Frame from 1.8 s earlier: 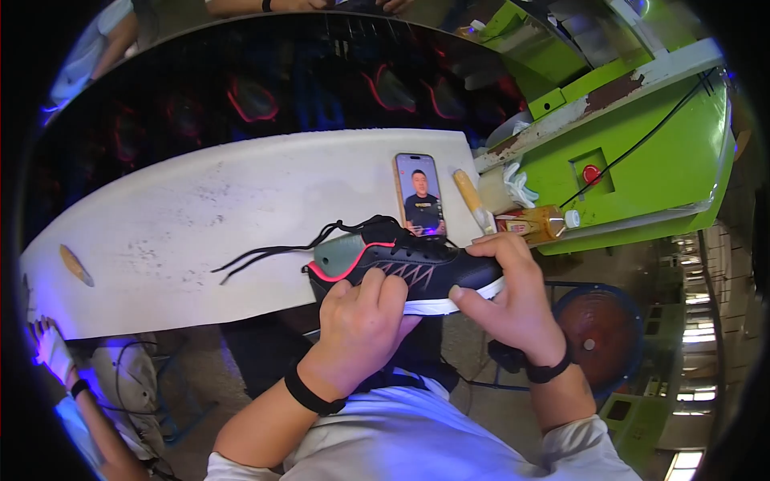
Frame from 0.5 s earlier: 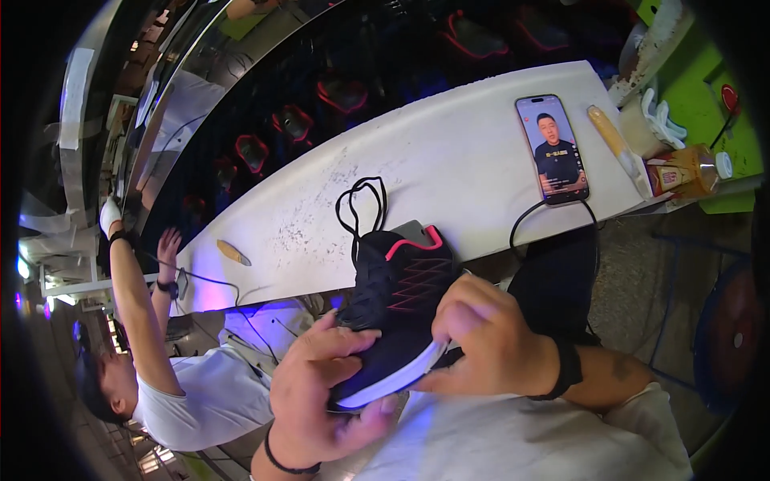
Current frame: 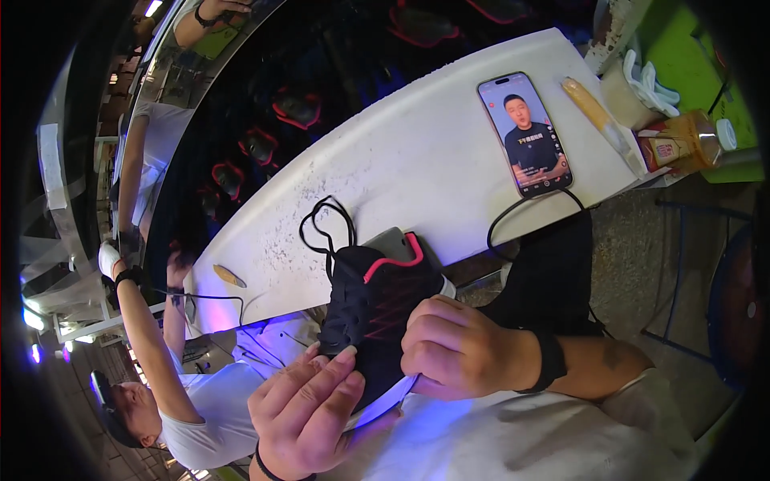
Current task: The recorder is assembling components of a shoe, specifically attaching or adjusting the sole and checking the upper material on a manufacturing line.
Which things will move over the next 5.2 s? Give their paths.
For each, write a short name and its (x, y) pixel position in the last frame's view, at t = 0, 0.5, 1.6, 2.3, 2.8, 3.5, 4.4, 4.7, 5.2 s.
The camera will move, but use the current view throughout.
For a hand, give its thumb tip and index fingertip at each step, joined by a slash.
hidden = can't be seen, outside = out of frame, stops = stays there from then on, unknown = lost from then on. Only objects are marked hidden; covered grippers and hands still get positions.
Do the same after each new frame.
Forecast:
black and pink sneaker with white sole: (379, 322) (349, 300) (279, 219) (300, 201) (297, 220) (334, 219) (431, 321) (414, 335) (396, 338)
left hand: (399, 415)/(353, 381) (325, 355)/(318, 311) (310, 273)/(249, 178) (329, 254)/(285, 182) (345, 268)/(276, 196) (380, 278)/(292, 195) (476, 394)/(407, 300) (474, 402)/(391, 337) (388, 417)/(367, 340)
right hand: (415, 377)/(417, 366) (358, 374)/(359, 342) (274, 264)/(270, 139) (257, 181)/(294, 125) (248, 196)/(294, 134) (305, 173)/(300, 144) (495, 406)/(423, 220) (466, 421)/(430, 354) (458, 454)/(394, 383)

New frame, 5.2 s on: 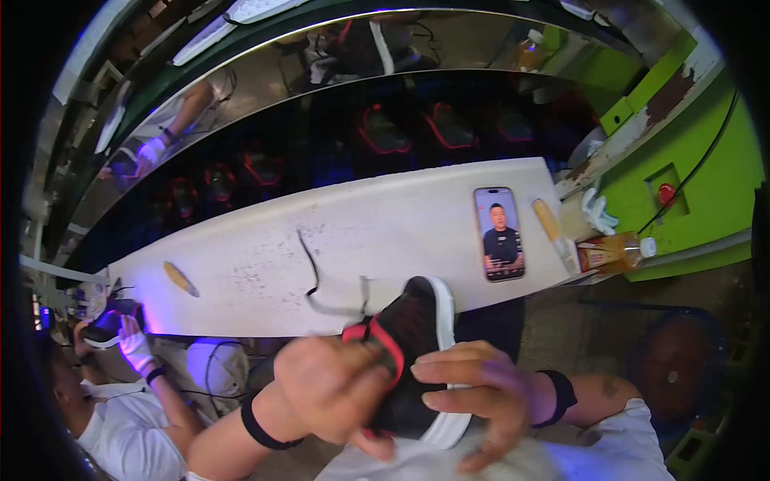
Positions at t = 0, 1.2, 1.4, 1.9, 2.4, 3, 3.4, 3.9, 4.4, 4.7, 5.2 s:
black and pink shoe upper on a last: (180, 198) (190, 201) (186, 205) (260, 236) (304, 290) (377, 327) (400, 348) (401, 371) (408, 374) (393, 362) (380, 356)
white shoe sole with dark tread: outside outside outside (192, 17) (552, 257) (400, 380) (428, 377) (430, 415) (435, 431) (477, 411) (511, 371)
left hand: (400, 424)/(380, 362) (197, 200)/(183, 215) (179, 215)/(168, 223) (224, 261)/(223, 250) (368, 339)/(357, 309) (380, 373)/(368, 303) (428, 444)/(380, 390) (424, 440)/(390, 423) (423, 440)/(392, 434) (456, 427)/(416, 423) (432, 382)/(418, 349)

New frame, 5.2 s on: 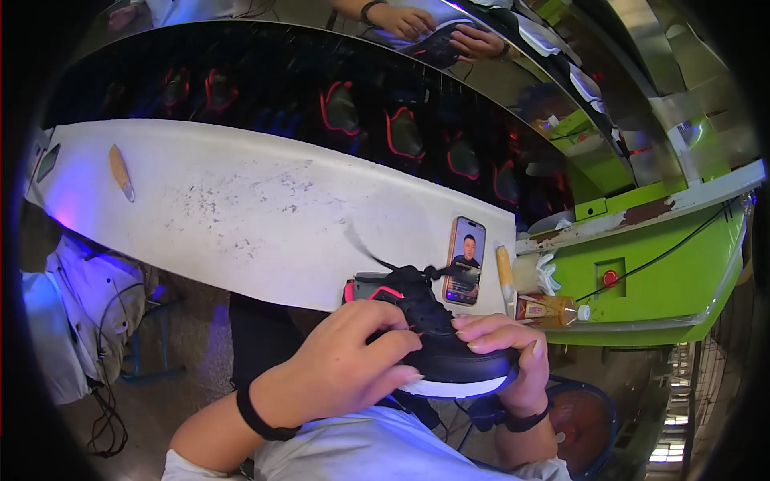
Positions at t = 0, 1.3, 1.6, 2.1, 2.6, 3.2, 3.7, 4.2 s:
black and pink shoe upper on a last: (423, 331) (341, 342) (339, 348) (348, 340) (336, 321) (300, 289) (394, 210) (329, 198)
white shoe sole with dark tread: (451, 387) (357, 400) (360, 417) (372, 403) (369, 382) (311, 321) (441, 237) (383, 197)
left hand: (405, 378)/(407, 340) (346, 437)/(296, 372) (356, 458)/(298, 395) (349, 429)/(322, 392) (330, 413)/(313, 363) (242, 330)/(230, 296) (375, 258)/(380, 153) (320, 239)/(316, 162)
right hand: (544, 343)/(466, 347) (366, 420)/(371, 361) (351, 415)/(380, 385) (352, 401)/(382, 366) (344, 394)/(368, 365) (358, 329)/(370, 286) (518, 188)/(449, 145) (428, 154)/(395, 134)

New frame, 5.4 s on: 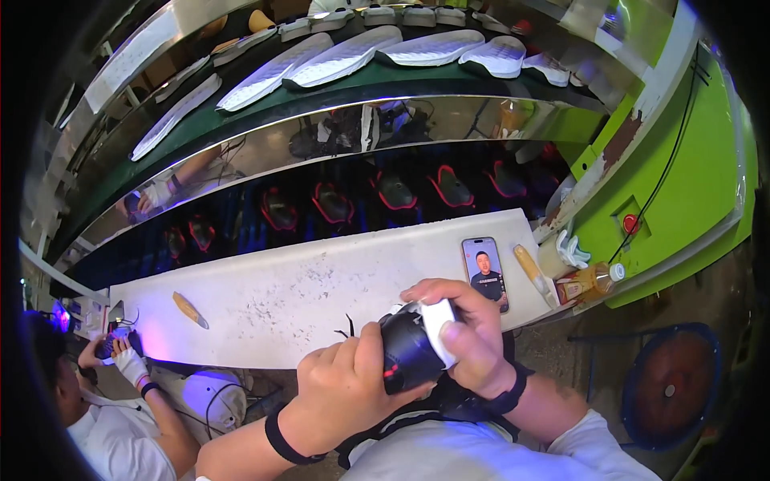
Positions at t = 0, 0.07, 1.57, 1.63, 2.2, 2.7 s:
black and pink shoe upper on a last: (407, 349) (405, 348) (330, 363) (328, 364) (331, 371) (315, 324)
white shoe sole with dark tread: (439, 331) (431, 333) (334, 403) (333, 406) (341, 401) (322, 354)
left hand: (420, 382)/(378, 331) (419, 380)/(377, 329) (348, 430)/(285, 361) (348, 431)/(283, 361) (329, 421)/(296, 377) (255, 310)/(258, 303)
right hand: (444, 336)/(411, 297) (443, 332)/(407, 297) (354, 406)/(355, 385) (349, 405)/(356, 386) (364, 398)/(355, 326) (383, 368)/(372, 315)

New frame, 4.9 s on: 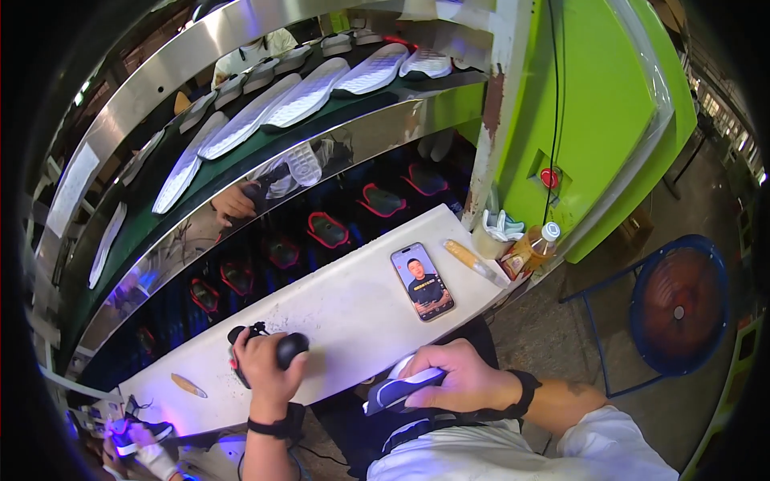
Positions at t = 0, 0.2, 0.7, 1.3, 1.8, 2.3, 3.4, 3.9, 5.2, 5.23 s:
black and pink shoe upper on a last: (271, 352) (308, 359) (338, 360) (361, 391) (368, 401) (372, 365) (336, 406) (354, 400) (321, 390) (317, 390)
white shoe sole with dark tread: (403, 387) (361, 405) (369, 403) (401, 447) (403, 451) (436, 411) (361, 440) (382, 439) (322, 416) (315, 417)
left hand: (305, 357)/(281, 340) (270, 381)/(282, 352) (367, 425)/(334, 415) (400, 460)/(367, 450) (404, 460)/(373, 455) (428, 425)/(397, 426) (369, 463)/(314, 443) (401, 480)/(346, 451) (333, 453)/(288, 415) (328, 456)/(283, 415)
right hand: (402, 404)/(408, 381) (366, 408)/(374, 388) (369, 414)/(381, 391) (410, 455)/(414, 427) (419, 459)/(424, 428) (421, 391)/(398, 371) (381, 435)/(377, 406) (394, 440)/(396, 424) (349, 428)/(345, 397) (344, 429)/(340, 399)

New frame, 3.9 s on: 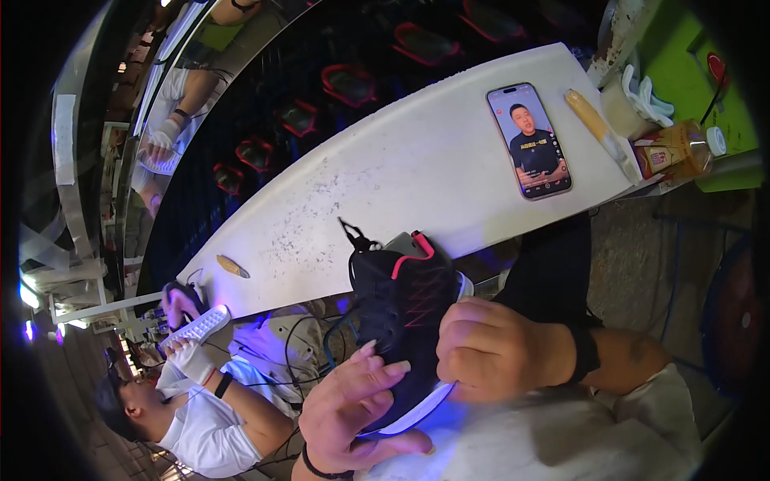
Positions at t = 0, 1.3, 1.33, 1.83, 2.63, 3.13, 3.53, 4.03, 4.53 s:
black and pink shoe upper on a last: (401, 322) (359, 294) (355, 294) (349, 267) (318, 220) (324, 231) (331, 233) (383, 283) (421, 281)
white shoe sole with dark tread: (421, 406) (350, 364) (341, 362) (355, 305) (357, 195) (399, 178) (354, 196) (421, 251) (449, 247)
left hand: (431, 452)/(372, 403) (357, 397)/(305, 338) (350, 401)/(300, 336) (329, 338)/(315, 306) (356, 246)/(298, 180) (338, 264)/(292, 204) (378, 264)/(306, 198) (436, 313)/(350, 240) (456, 322)/(371, 241)
right hand: (442, 387)/(450, 372) (390, 351)/(390, 312) (384, 351)/(383, 313) (397, 288)/(398, 249) (305, 135)/(322, 96) (428, 97)/(381, 97) (305, 167)/(310, 140) (455, 318)/(345, 165) (438, 279)/(378, 184)

